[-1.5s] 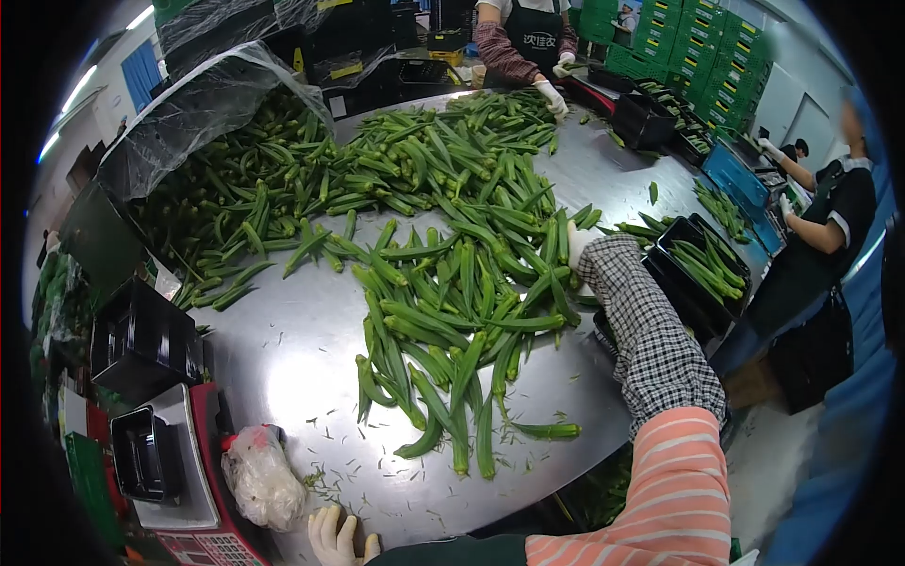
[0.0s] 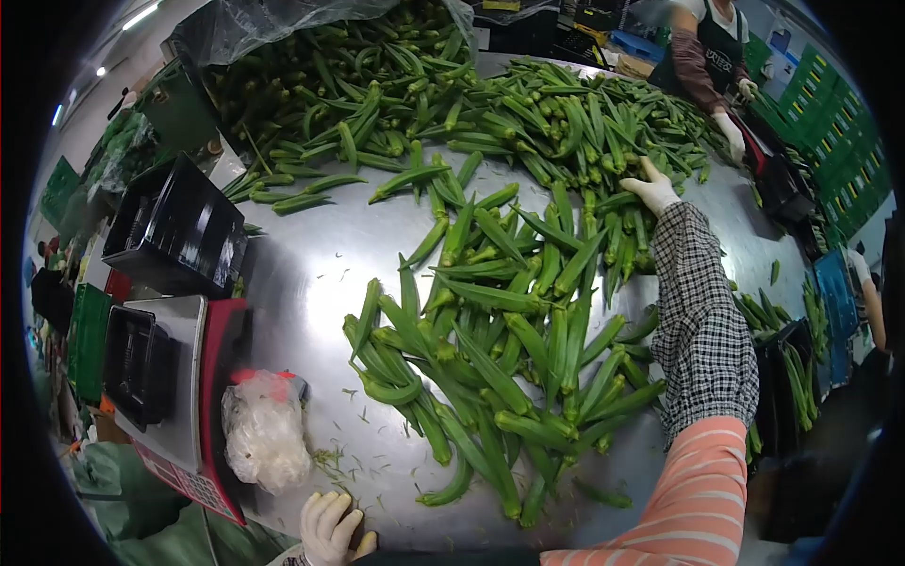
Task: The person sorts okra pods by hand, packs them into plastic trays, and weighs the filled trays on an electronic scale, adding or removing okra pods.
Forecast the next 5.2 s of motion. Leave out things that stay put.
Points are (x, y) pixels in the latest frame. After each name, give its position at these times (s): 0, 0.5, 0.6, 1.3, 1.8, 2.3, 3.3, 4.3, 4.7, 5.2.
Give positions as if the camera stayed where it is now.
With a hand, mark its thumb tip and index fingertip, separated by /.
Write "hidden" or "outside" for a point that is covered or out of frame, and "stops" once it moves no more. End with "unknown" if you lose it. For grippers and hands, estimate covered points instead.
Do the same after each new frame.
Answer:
heap of green okra pods: (516, 333) (502, 345) (489, 366) (440, 443) stops
thick straight okra pod: (491, 371) (491, 371) (491, 371) (491, 371) (475, 464) (474, 479) (444, 507) (433, 511) (413, 511) (420, 513)
large curved okra pod: (534, 430) (534, 430) (534, 430) (534, 430) (534, 430) (534, 430) (570, 448) (455, 515) (447, 508) (456, 512)
green okra pod: hidden hidden hidden hidden (533, 473) (533, 473) (533, 473) (532, 515) hidden hidden
long tapered okra pod: hidden hidden hidden hidden hidden hidden (500, 523) (500, 523) (486, 493) (480, 530)
left hand: (367, 531)/(357, 513) (370, 538)/(358, 521) (368, 540)/(357, 524) outside (398, 560)/(423, 524) (431, 561)/(444, 538) (415, 561)/(441, 557) outside/(438, 550) outside/(421, 545) (396, 555)/(437, 545)
right hand: (620, 183)/(641, 158) (548, 274)/(529, 218) (529, 308)/(498, 253) (534, 412)/(558, 398) outside outside (535, 525)/(559, 506) (560, 537)/(562, 521) (480, 491)/(488, 473) (528, 534)/(518, 529)

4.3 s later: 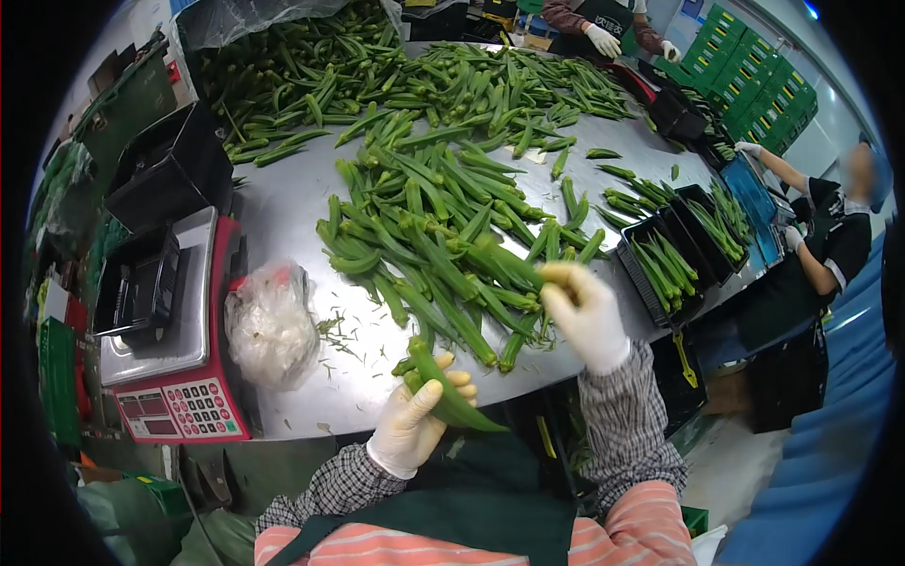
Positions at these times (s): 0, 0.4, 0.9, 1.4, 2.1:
thick straight okra pod: (428, 396) (410, 405) (417, 406) (411, 398) (203, 452)
large curved okra pod: (450, 395) (440, 392) (449, 396) (453, 402) (201, 397)
long tapered okra pod: (491, 301) (472, 294) (478, 307) (419, 413) (180, 431)
plump green okra pod: hidden hidden (428, 243) (413, 235) (461, 257)
left hand: (432, 382)/(448, 359) (420, 396)/(431, 364) (412, 375)/(445, 365) (428, 403)/(444, 367) (238, 432)/(184, 351)
right hand: (543, 295)/(538, 280) (467, 297)/(469, 277) (517, 305)/(506, 285) (442, 249)/(441, 221) (506, 254)/(493, 267)

